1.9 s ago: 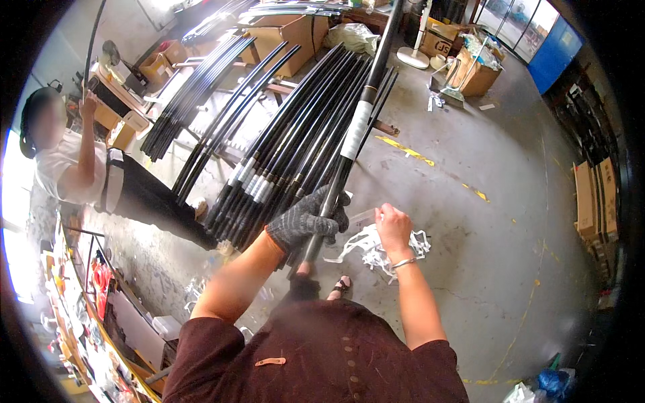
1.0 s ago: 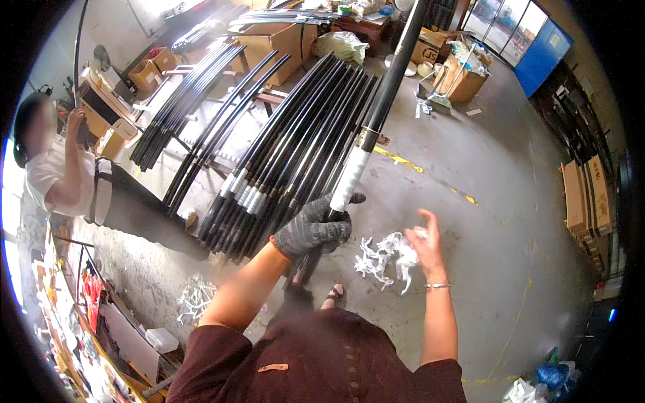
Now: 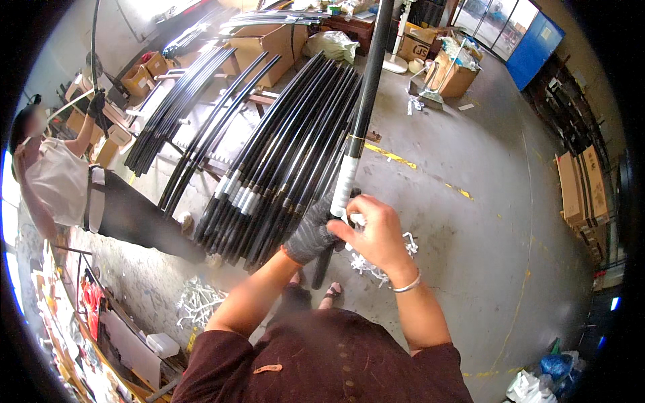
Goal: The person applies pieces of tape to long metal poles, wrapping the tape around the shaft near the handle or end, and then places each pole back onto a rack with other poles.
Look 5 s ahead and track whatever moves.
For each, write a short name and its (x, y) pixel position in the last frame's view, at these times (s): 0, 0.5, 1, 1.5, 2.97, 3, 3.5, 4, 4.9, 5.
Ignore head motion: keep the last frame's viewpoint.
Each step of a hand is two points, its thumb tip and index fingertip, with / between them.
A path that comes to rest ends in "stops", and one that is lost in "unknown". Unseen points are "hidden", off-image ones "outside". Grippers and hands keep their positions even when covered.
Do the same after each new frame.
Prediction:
long black pole with gold band: (358, 136) (294, 151) (279, 162) (291, 166) hidden hidden hidden hidden hidden hidden
long black pole with gold band: hidden hidden hidden (264, 189) (302, 142) (310, 135) (379, 98) (371, 88) (349, 92) (347, 91)
bunch of white tape strips: (357, 220) (466, 275) (427, 335) (423, 337) (402, 274) (399, 273) (394, 248) (398, 246) (375, 255) (371, 256)
left hand: (351, 229)/(349, 195) (249, 256)/(272, 226) (267, 212)/(258, 194) (277, 200)/(276, 186) (273, 263)/(293, 254) (277, 264)/(303, 253) (390, 220)/(390, 196) (391, 220)/(385, 192) (375, 195)/(374, 178) (370, 197)/(368, 178)
right hand: (333, 225)/(351, 215) (480, 286)/(483, 286) (435, 339)/(440, 339) (450, 341)/(455, 339) (413, 268)/(412, 261) (410, 265)/(410, 260) (389, 249)/(396, 240) (390, 237)/(395, 233) (369, 236)/(377, 236) (365, 237)/(374, 237)

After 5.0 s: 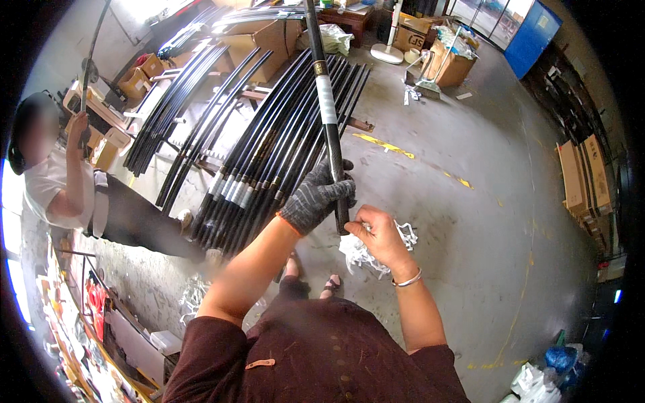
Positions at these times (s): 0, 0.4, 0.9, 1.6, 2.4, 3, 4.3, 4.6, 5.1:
long black pole with gold band: (322, 79) (316, 94) (291, 75) (352, 107) (336, 106) (321, 109) (217, 134) (222, 138) (210, 162)
bunch of white tape strips: (356, 244) (346, 238) (408, 256) (421, 219) (365, 216) (345, 208) (441, 303) (411, 317) (272, 171)
left hand: (350, 184)/(349, 165) (330, 196)/(331, 179) (286, 177)/(306, 152) (322, 200)/(328, 180) (328, 210)/(333, 175) (325, 203)/(333, 167) (211, 183)/(207, 174) (215, 175)/(214, 162) (212, 180)/(208, 171)
right hand: (349, 225)/(358, 224) (354, 210)/(364, 213) (415, 258)/(419, 258) (438, 218)/(443, 207) (345, 207)/(349, 205) (334, 197)/(335, 198) (427, 330)/(430, 333) (423, 339)/(426, 340) (255, 182)/(284, 171)

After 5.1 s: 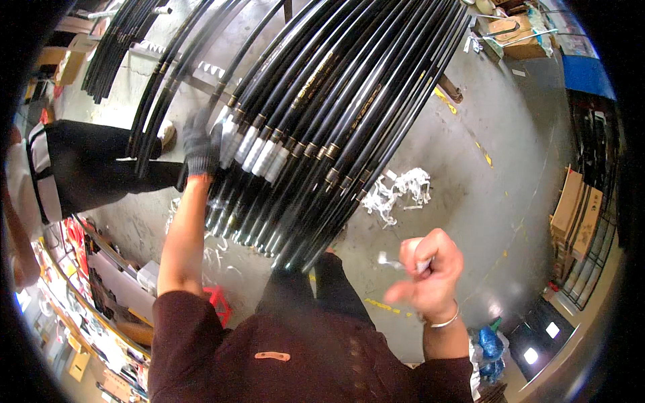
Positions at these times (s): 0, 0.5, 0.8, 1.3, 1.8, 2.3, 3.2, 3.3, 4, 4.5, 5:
long black pole with gold band: (289, 146) (289, 137) (286, 132) (300, 150) (312, 149) (428, 208) (523, 249) (514, 252) (472, 285) (526, 246) (496, 286)
bunch of white tape strips: (403, 265) (367, 351) (376, 382) outside (418, 366) (392, 324) (467, 335) (466, 327) (471, 293) (468, 339) (466, 246)
left hand: (216, 125)/(209, 110) (242, 225)/(247, 217) (240, 226)/(239, 221) (239, 238)/(243, 237) (292, 202)/(287, 188) (371, 314)/(375, 277) (436, 344)/(456, 300) (431, 347)/(454, 304) (404, 371)/(436, 309) (443, 347)/(462, 301) (412, 370)/(445, 315)
right hand: (377, 300)/(420, 269) outside outside outside (417, 347)/(448, 335) (385, 309)/(391, 296) (454, 342)/(465, 325) (447, 331)/(457, 325) (481, 273)/(484, 277) (449, 347)/(465, 338) (485, 255)/(487, 256)

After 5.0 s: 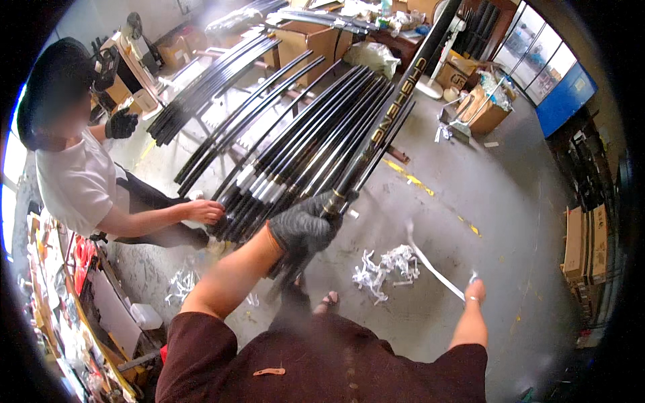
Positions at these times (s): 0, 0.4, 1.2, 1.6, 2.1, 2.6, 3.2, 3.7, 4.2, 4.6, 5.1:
long black pole with gold band: (365, 159) (400, 159) (411, 137) (406, 132) (401, 146) (306, 152) (303, 191) (298, 192) (298, 192) hidden hidden
bunch of white tape strips: (448, 282) (439, 306) (390, 279) (393, 277) (382, 275) (423, 303) (416, 350) (413, 331) (403, 321) (396, 333) (396, 340)
left hand: (330, 227)/(352, 200) (388, 220)/(394, 200) (402, 248)/(405, 237) (399, 251)/(399, 232) (367, 278)/(378, 256) (283, 246)/(295, 214) (287, 225)/(281, 208) (274, 233)/(269, 222) (255, 234)/(255, 230) (265, 232)/(255, 224) (269, 228)/(259, 222)
right hand: (470, 283)/(473, 285) (451, 299)/(452, 304) (383, 276)/(393, 267) (389, 269)/(397, 271) (390, 258)/(396, 263) (445, 307)/(448, 308) (436, 349)/(440, 349) (431, 329)/(432, 327) (418, 316)/(422, 322) (409, 331)/(412, 337) (411, 333)/(414, 339)

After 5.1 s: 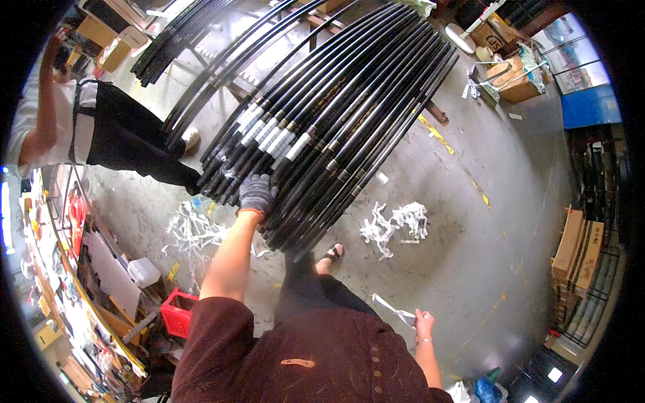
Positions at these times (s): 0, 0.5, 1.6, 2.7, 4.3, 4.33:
long black pole with gold band: (312, 132) (400, 133) (426, 99) (505, 200) (491, 172) (492, 172)
bunch of white tape strips: (401, 314) (402, 273) (410, 235) (471, 262) (473, 274) (474, 272)
left hand: (277, 187)/(265, 178) (361, 213)/(367, 217) (422, 244)/(426, 217) (443, 287)/(467, 225) (457, 291)/(465, 219) (456, 291)/(463, 219)
right hand: (417, 310)/(419, 317) (390, 266)/(388, 260) (412, 228)/(416, 234) (459, 255)/(469, 234) (466, 279)/(470, 264) (462, 276)/(467, 263)

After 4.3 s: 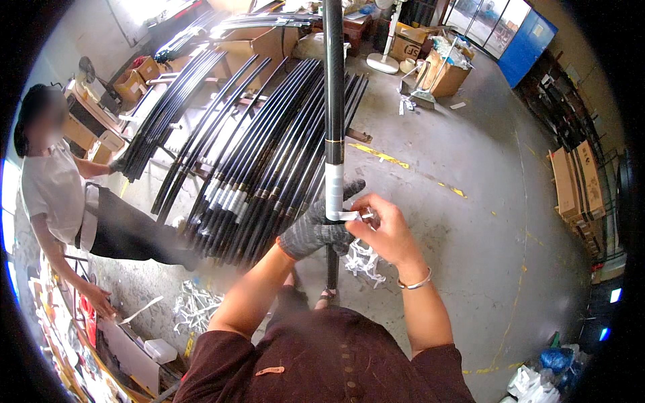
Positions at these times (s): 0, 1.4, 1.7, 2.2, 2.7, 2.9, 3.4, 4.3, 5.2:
long black pole with gold band: (335, 141) (276, 180) (270, 190) hidden hidden hidden hidden hidden hidden
long black pole with gold band: hidden (246, 188) (246, 188) (257, 202) (256, 188) (255, 187) (293, 124) (361, 99) (340, 112)
bunch of white tape strips: (366, 217) (417, 337) (412, 323) (403, 297) (393, 304) (391, 307) (379, 276) (375, 260) (371, 226)
left hand: (351, 235)/(351, 188) (265, 213)/(262, 198) (267, 223)/(258, 213) (230, 265)/(229, 269) (243, 248)/(241, 243) (243, 250)/(243, 247) (273, 219)/(289, 212) (371, 211)/(370, 185) (330, 241)/(336, 209)
right hand: (350, 220)/(358, 214) (431, 332)/(434, 334) (428, 315)/(431, 315) (416, 286)/(420, 279) (406, 299)/(412, 289) (404, 300)/(409, 292) (380, 260)/(379, 252) (368, 247)/(370, 246) (371, 216)/(377, 219)

